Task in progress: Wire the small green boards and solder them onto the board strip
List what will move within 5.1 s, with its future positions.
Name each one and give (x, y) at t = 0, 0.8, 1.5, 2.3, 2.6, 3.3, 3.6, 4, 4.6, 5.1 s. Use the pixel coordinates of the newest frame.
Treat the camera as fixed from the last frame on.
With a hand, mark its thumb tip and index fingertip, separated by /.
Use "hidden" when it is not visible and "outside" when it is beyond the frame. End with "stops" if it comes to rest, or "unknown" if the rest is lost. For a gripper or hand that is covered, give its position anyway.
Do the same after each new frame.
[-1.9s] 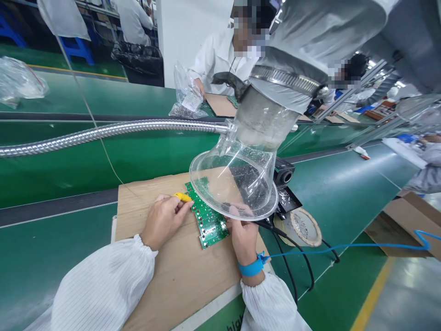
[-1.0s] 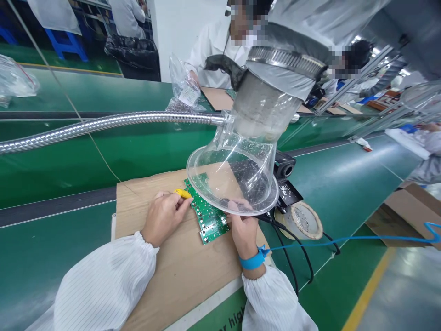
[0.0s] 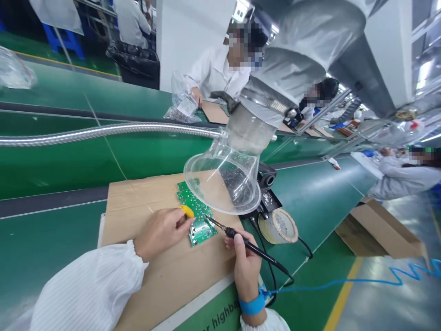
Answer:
black soldering iron: (247, 245) (244, 244) (243, 243) (245, 243) (245, 242) (235, 205) (239, 204) (240, 205) stops
thin solder wire: (121, 170) (126, 173) (126, 172) (112, 178) (120, 172) (115, 173) (114, 169) (110, 171) (110, 170) (110, 174)
left hand: (193, 218)/(178, 229) (192, 217)/(178, 228) (191, 218)/(178, 228) (187, 210)/(176, 221) (183, 211)/(177, 221) (180, 204)/(179, 211) (182, 203)/(176, 213) (184, 203)/(174, 215) (181, 202)/(175, 210) (185, 198)/(173, 208)
right hand: (238, 234)/(233, 232) (231, 234)/(228, 229) (231, 234)/(228, 230) (234, 234)/(232, 229) (238, 235)/(235, 230) (230, 198)/(228, 197) stops

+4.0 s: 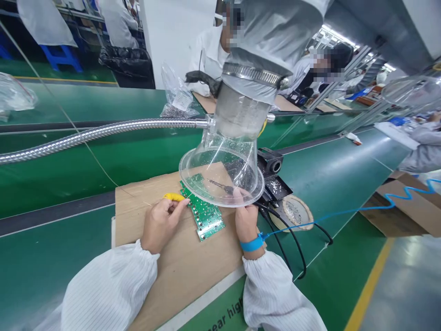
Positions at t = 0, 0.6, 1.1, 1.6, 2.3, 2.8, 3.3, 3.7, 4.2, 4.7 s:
left hand: (187, 200)/(178, 212) (183, 199)/(179, 207) (187, 195)/(177, 206) (186, 197)/(177, 209) (187, 197)/(178, 209) (188, 196)/(179, 209) (185, 192)/(179, 203) (186, 195)/(176, 207) (185, 193)/(180, 203) (187, 193)/(183, 202)

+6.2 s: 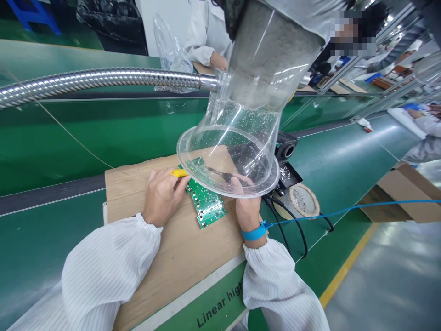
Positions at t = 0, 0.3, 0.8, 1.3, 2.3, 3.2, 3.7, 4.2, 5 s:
black soldering iron: (245, 184) (245, 184) (245, 185) (245, 186) (237, 189) (234, 191) (234, 192) (235, 193) (237, 190)
left hand: (188, 176)/(187, 180) (189, 176)/(188, 180) (189, 177)/(186, 185) (179, 175)/(178, 187) (175, 178)/(171, 192) (177, 179)/(171, 193) (175, 180)/(167, 192) (177, 180)/(169, 192) (174, 175)/(175, 182)
right hand: (232, 177)/(232, 175) (231, 177)/(231, 175) (231, 178)/(230, 176) (234, 176)/(232, 176) (223, 182)/(222, 179) (219, 182)/(217, 179) (219, 182)/(218, 178) (218, 183)/(217, 178) (225, 181)/(223, 177)

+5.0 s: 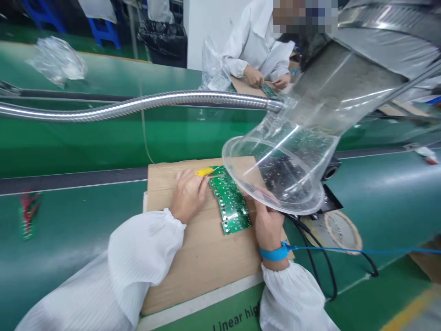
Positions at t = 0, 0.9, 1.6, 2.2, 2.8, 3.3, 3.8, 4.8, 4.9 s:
black soldering iron: (267, 202) (275, 204) (276, 198) (274, 199) (274, 197) (274, 197) (276, 197) (271, 199) (272, 198)
thin solder wire: (147, 150) (157, 146) (149, 149) (147, 149) (146, 148) (147, 142) (153, 145) (162, 146) (163, 146)
left hand: (207, 177)/(206, 184) (212, 178)/(204, 192) (209, 176)/(201, 191) (212, 176)/(202, 188) (210, 179)/(201, 191) (210, 176)/(202, 188) (216, 171)/(207, 177) (214, 173)/(210, 181) (214, 173)/(210, 181)
right hand: (256, 191)/(253, 186) (264, 189)/(263, 185) (266, 189)/(263, 185) (265, 188)/(262, 185) (265, 187)/(261, 185) (264, 187)/(261, 185) (264, 187)/(261, 184) (260, 187)/(257, 185) (259, 187)/(257, 184)

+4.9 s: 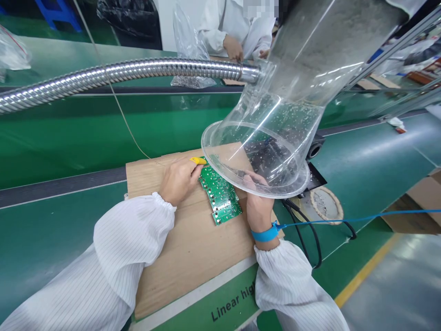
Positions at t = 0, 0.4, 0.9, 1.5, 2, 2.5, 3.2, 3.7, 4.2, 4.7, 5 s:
thin solder wire: (136, 142) (137, 142) (138, 142) (130, 142) (129, 140) (132, 140) (142, 139) (143, 142) (143, 142) (148, 142) (149, 141)
left hand: (199, 165)/(196, 174) (201, 164)/(203, 166) (202, 163)/(203, 163) (200, 159)/(195, 170) (202, 160)/(192, 170) (196, 161)/(193, 174) (201, 163)/(194, 172) (203, 163)/(196, 171) (203, 160)/(200, 164) stops

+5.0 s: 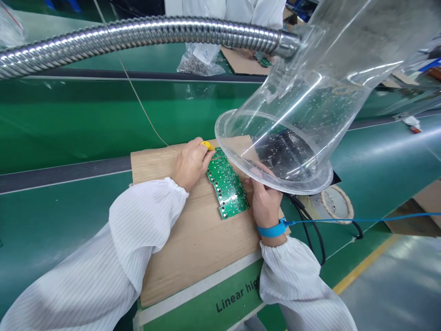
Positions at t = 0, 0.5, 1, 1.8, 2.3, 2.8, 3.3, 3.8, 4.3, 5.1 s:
black soldering iron: (266, 177) (265, 177) (269, 176) (257, 169) (257, 168) (257, 168) (256, 168) (256, 167) (258, 168) (268, 168)
thin solder wire: (154, 130) (155, 130) (148, 130) (150, 131) (148, 130) (147, 131) (146, 131) (146, 130) (147, 131) (142, 128)
left hand: (212, 150)/(208, 155) (212, 151)/(207, 159) (200, 149)/(197, 160) (199, 153)/(195, 162) (199, 154)/(195, 162) (198, 154)/(194, 162) (198, 155)/(195, 162) (199, 155)/(195, 162) (198, 154)/(195, 162) (196, 147)/(193, 158)
right hand: (253, 168)/(253, 162) (252, 168)/(251, 162) (258, 169)/(256, 163) (242, 165)/(242, 158) (241, 165)/(241, 158) (243, 164)/(243, 158) (242, 166)/(241, 158) (242, 166)/(240, 159) (245, 163)/(244, 157) (268, 160)/(260, 159)

